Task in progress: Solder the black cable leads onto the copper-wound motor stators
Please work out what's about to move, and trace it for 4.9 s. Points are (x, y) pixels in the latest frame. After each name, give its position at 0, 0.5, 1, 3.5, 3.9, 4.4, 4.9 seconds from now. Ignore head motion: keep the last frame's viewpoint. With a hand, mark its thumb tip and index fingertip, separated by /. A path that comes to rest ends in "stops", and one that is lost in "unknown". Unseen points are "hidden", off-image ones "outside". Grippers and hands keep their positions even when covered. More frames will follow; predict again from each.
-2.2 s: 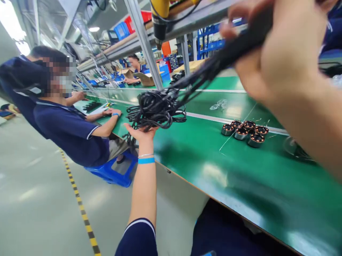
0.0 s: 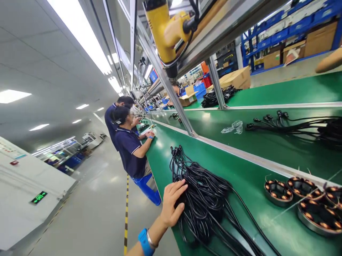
left hand: (185, 205)/(188, 186) (189, 203)/(192, 183) (190, 213)/(194, 200) unknown

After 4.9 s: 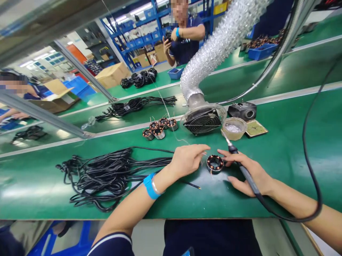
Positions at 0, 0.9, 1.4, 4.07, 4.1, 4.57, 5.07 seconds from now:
soldering iron: (242, 167) (228, 169) (230, 168) hidden hidden hidden hidden
single black cable: (184, 183) (184, 183) (184, 183) (146, 179) (145, 180) (180, 176) (188, 166)
left hand: (203, 152)/(208, 152) (202, 156)/(202, 156) (207, 156)/(204, 162) (148, 179)/(147, 177) (145, 182)/(144, 179) (181, 179)/(180, 175) (191, 171)/(188, 171)
right hand: (230, 173)/(226, 161) (213, 177)/(213, 161) (217, 176)/(215, 160) unknown

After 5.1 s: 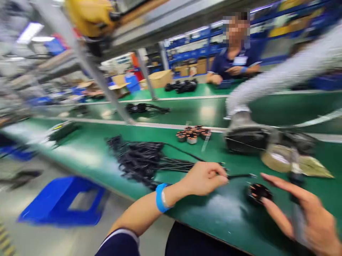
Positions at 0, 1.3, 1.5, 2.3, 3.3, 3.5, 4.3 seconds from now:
soldering iron: hidden (291, 201) (284, 195) (263, 189) (280, 189) (279, 189) (324, 208)
copper-wound motor stator: hidden (263, 192) (263, 190) hidden (260, 188) (259, 187) (264, 187)
single black cable: (227, 177) hidden hidden hidden (250, 177) (250, 176) (244, 172)
left hand: (231, 183)/(226, 182) (255, 183)/(247, 191) (253, 184)/(244, 191) (243, 167)/(236, 178) (251, 177)/(242, 184) (255, 175)/(244, 183) (246, 171)/(242, 177)

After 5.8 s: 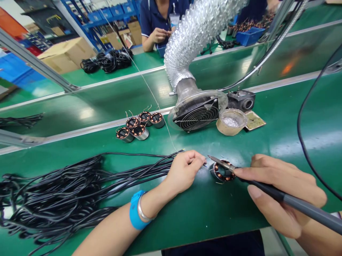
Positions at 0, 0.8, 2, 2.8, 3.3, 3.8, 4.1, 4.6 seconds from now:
soldering iron: (273, 192) (240, 175) (245, 174) (289, 190) (288, 210) (257, 191) (243, 183) (242, 186)
single black cable: (203, 164) (206, 166) (205, 168) (205, 169) (206, 170) (206, 170) stops
left hand: (207, 157)/(205, 165) (213, 161)/(204, 173) (211, 163)/(202, 170) (210, 164)/(202, 172) (210, 164)/(203, 173) (210, 164)/(203, 173) (213, 163)/(203, 178) (210, 168)/(207, 180)
right hand: (251, 182)/(237, 175) (219, 164)/(210, 162) (224, 163)/(216, 157) (257, 181)/(248, 177) (263, 197)/(250, 191) unknown

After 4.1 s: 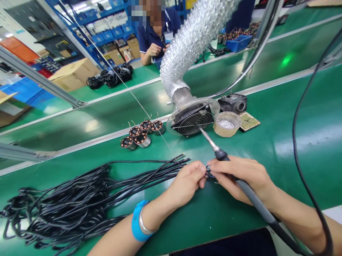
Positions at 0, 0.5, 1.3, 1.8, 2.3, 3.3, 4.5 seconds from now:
soldering iron: (238, 180) (237, 183) (237, 185) (237, 188) (241, 187) (294, 203) (299, 220)
left hand: (210, 164)/(203, 179) (208, 169)/(206, 181) (213, 168)/(206, 181) (214, 168)/(206, 181) (214, 175)/(209, 181) (215, 172)/(207, 182) (216, 173)/(208, 184)
right hand: (219, 169)/(213, 171) (219, 171)/(212, 171) (223, 177)/(212, 171) (220, 178)/(211, 173) (222, 178)/(219, 174) (267, 191)/(254, 173) (276, 211)/(261, 199)

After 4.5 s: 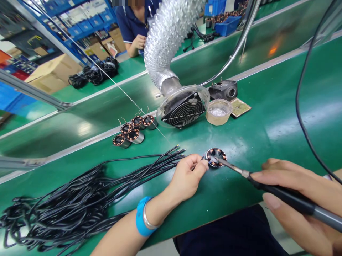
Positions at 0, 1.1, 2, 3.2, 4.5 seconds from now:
soldering iron: (283, 194) (239, 158) (230, 154) (239, 169) (237, 151)
copper-wound motor stator: (216, 158) (216, 157) (217, 157) (222, 169) (234, 189)
copper-wound motor stator: (136, 137) (136, 137) (136, 137) (136, 137) (214, 158)
single black cable: (204, 159) (202, 159) (198, 159) (150, 206) (150, 206)
left hand: (209, 161)/(202, 172) (207, 160)/(202, 167) (202, 156)/(199, 163) (151, 154)/(153, 146) (193, 156)/(198, 157)
right hand: (264, 188)/(249, 179) (220, 156)/(217, 151) (214, 158)/(209, 149) (222, 177)/(218, 163) (220, 165)/(218, 146)

